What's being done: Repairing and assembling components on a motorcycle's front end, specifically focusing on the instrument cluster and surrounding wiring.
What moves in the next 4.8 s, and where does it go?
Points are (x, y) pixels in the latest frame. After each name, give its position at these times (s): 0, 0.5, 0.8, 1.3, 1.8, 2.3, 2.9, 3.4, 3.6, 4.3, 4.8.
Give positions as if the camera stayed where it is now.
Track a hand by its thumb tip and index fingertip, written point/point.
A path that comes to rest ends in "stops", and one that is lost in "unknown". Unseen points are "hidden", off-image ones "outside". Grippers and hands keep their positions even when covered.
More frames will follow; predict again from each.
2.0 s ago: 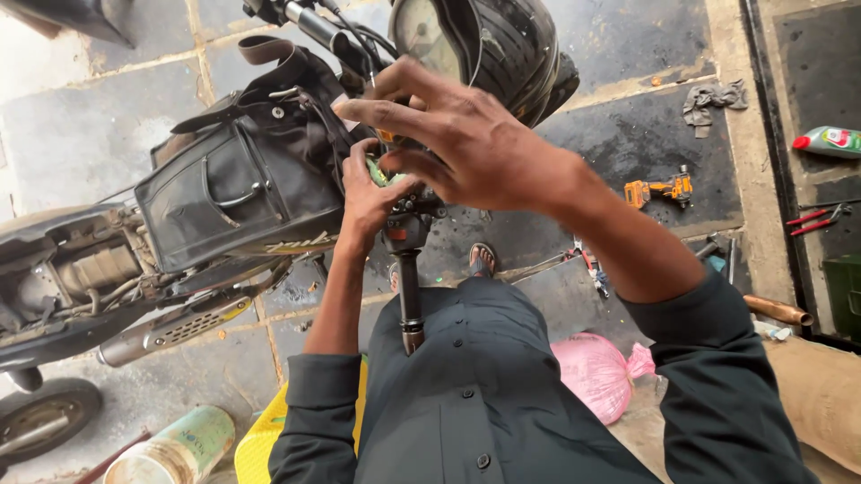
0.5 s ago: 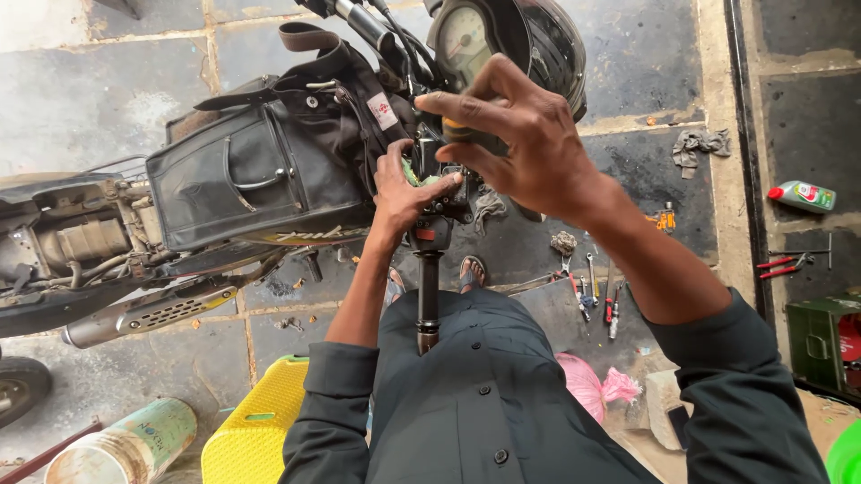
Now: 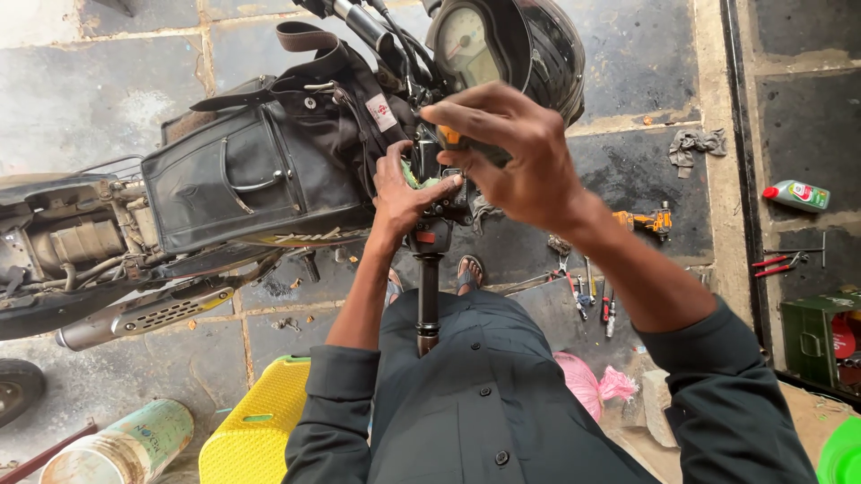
screwdriver with dark handle and orange cap: (453, 140) (463, 143) (455, 142) (509, 112) (453, 152) (447, 168) (445, 166) (452, 169) (455, 172) (430, 200) (437, 206)
left hand: (459, 183)/(409, 144) (462, 184)/(411, 145) (461, 183)/(410, 144) (458, 172)/(437, 137) (456, 177)/(455, 169) (453, 185)/(452, 178) (451, 197)/(461, 182) (450, 195)/(461, 186) (447, 206)/(468, 188) (435, 219)/(446, 209) (449, 229)/(459, 208)
right hand: (438, 158)/(423, 125) (448, 153)/(439, 118) (447, 161)/(426, 120) (488, 111)/(504, 74) (452, 166)/(423, 130) (455, 179)/(412, 162) (434, 193)/(424, 143) (438, 201)/(415, 146) (442, 193)/(409, 150) (419, 241)/(398, 196) (439, 237)/(420, 179)

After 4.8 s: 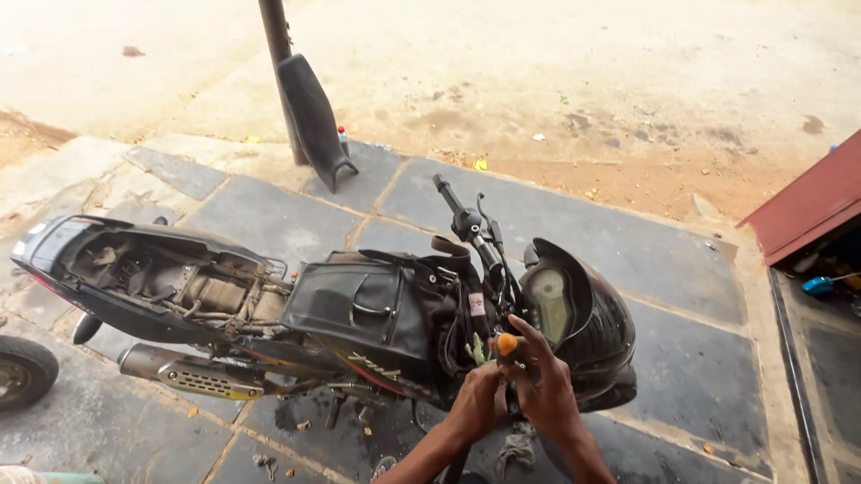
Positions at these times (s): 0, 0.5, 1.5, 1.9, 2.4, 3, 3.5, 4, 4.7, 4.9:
screwdriver with dark handle and orange cap: (506, 348) (503, 340) (499, 353) (498, 356) (502, 348) (501, 351) (511, 345) (517, 362) (535, 405) (522, 371)
left hand: (504, 377)/(517, 364) (505, 386)/(509, 379) (502, 379)/(511, 375) (500, 378)/(506, 374) (504, 384)/(510, 380) (508, 384)/(510, 383) (498, 378)/(503, 384) (543, 332)/(549, 287) (582, 302)/(604, 225) (583, 387)/(614, 306)
right hand: (501, 366)/(508, 317) (488, 362)/(487, 321) (478, 364)/(483, 323) (484, 365)/(479, 319) (491, 363)/(477, 328) (483, 361)/(481, 332) (495, 355)/(500, 324) (495, 362)/(504, 336) (518, 409)/(526, 378) (515, 381)/(510, 347)

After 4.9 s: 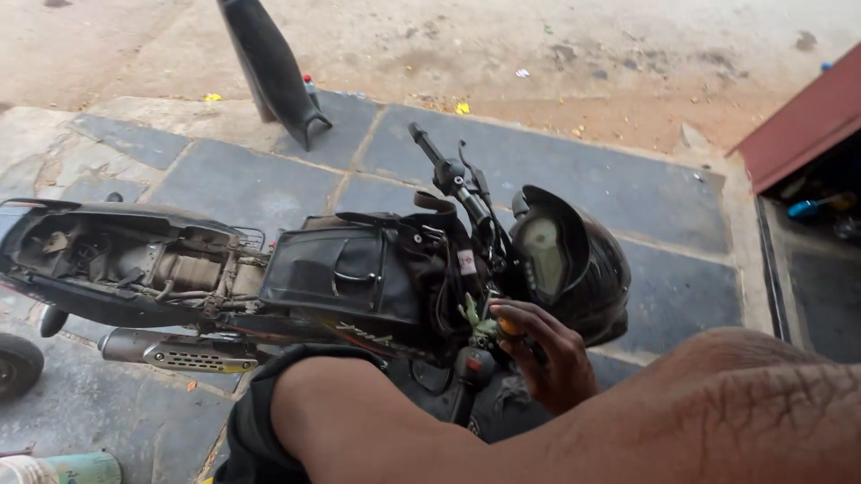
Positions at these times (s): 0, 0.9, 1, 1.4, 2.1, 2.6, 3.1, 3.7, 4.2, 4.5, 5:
screwdriver with dark handle and orange cap: (510, 327) (520, 313) (505, 304) (507, 285) (514, 274) (523, 287) (537, 297) (534, 333) (532, 357) (540, 342) (533, 354)
left hand: (578, 362)/(615, 268) (503, 338)/(506, 324) (498, 333)/(501, 332) (505, 364)/(465, 303) (493, 366)/(463, 314) (500, 366)/(467, 317) (504, 371)/(473, 326) (558, 380)/(556, 383) unknown
right hand: (503, 337)/(497, 304) (488, 315)/(495, 326) (481, 304)/(493, 322) (486, 287)/(488, 301) (500, 275)/(505, 298) (505, 281)/(522, 309) (538, 318)/(548, 329) (504, 343)/(502, 354) (506, 352)/(514, 358) (522, 371)/(534, 373) (523, 356)/(514, 373)

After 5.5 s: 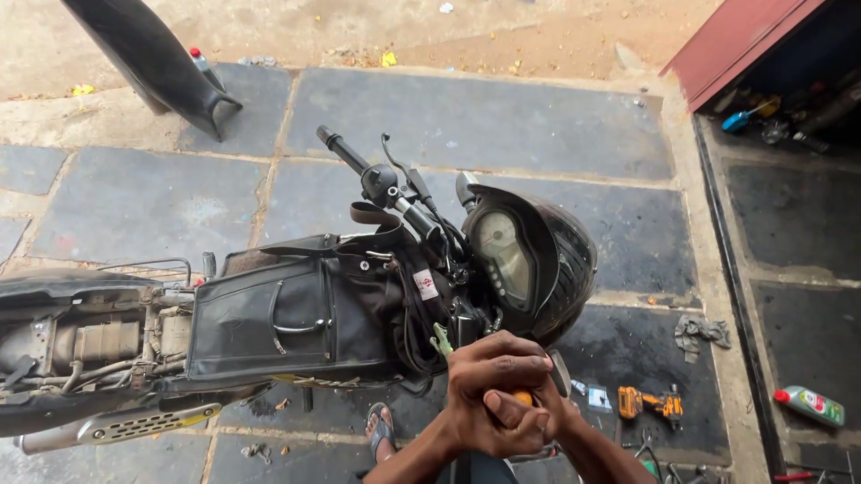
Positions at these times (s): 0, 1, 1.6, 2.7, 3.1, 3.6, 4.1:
screwdriver with dark handle and orange cap: (521, 398) (513, 347) (523, 321) (519, 292) (515, 292) (523, 313) (541, 324)
left hand: (540, 416)/(544, 360) (494, 364)/(498, 353) (501, 334)/(516, 319) (502, 332)/(511, 323) (500, 335)/(509, 324) (499, 340)/(503, 329) (505, 344)/(512, 335)
right hand: (500, 398)/(487, 387) (505, 371)/(500, 370) (535, 302)/(524, 332) (506, 305)/(523, 331) (498, 288)/(506, 323) (522, 356)/(537, 352) (520, 297)/(525, 316)

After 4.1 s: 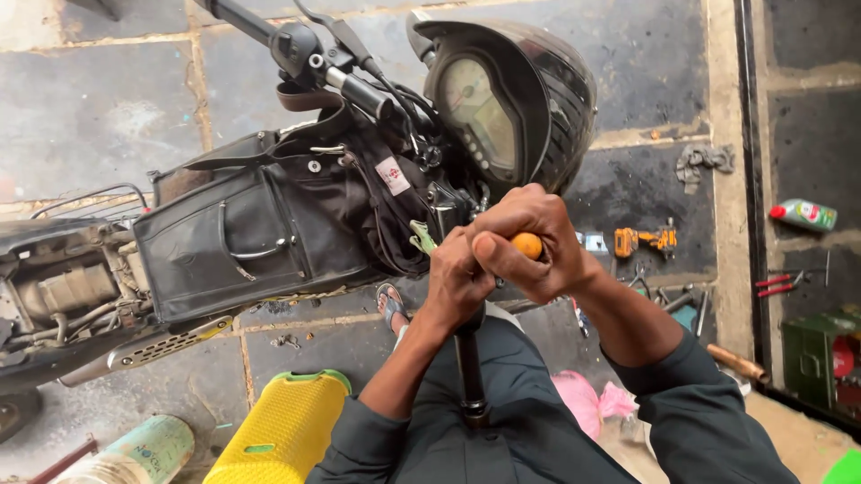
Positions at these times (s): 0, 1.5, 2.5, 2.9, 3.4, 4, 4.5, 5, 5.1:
screwdriver with dark handle and orange cap: (523, 247) (504, 256) (488, 253) (521, 180) (482, 202) (477, 192) (488, 211) (498, 211) (509, 226)
left hand: (487, 261)/(494, 252) (551, 274)/(538, 229) (490, 278)/(517, 254) (470, 200)/(474, 136) (504, 276)/(510, 159) (523, 218)/(520, 170) (520, 215)/(527, 174) (489, 219)/(530, 136) (473, 204)/(472, 149)
right hand: (487, 241)/(497, 257) (477, 276)/(486, 284) (474, 235)/(470, 203) (506, 169)/(490, 190) (453, 222)/(439, 211) (455, 209)/(433, 189) (457, 197)/(448, 187) (468, 204)/(465, 222) (479, 211)/(482, 233)

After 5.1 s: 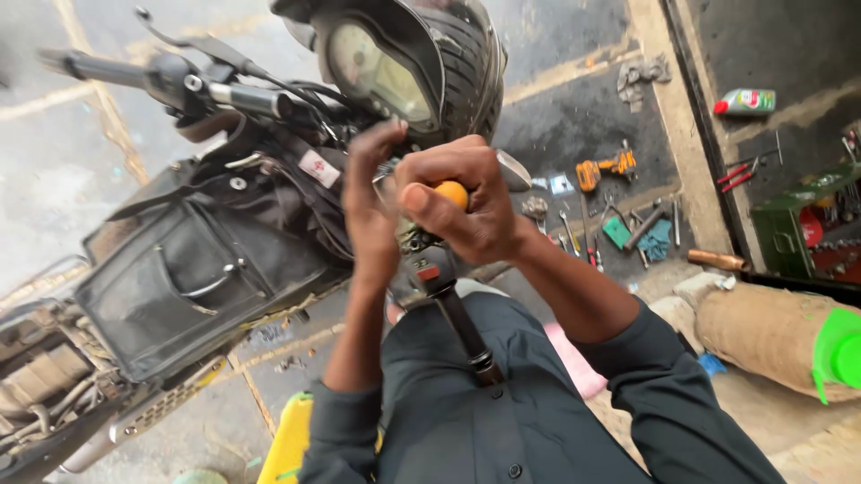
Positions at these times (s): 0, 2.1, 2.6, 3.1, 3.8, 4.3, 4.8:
screwdriver with dark handle and orange cap: (449, 198) (513, 229) (527, 216) (554, 185) (590, 203) (601, 182) (587, 191)
right hand: (411, 193)/(428, 211) (518, 224)/(510, 230) (521, 218)/(522, 216) (559, 192)/(552, 193) (596, 205)/(581, 199) (601, 191)/(588, 188) (581, 200)/(571, 206)

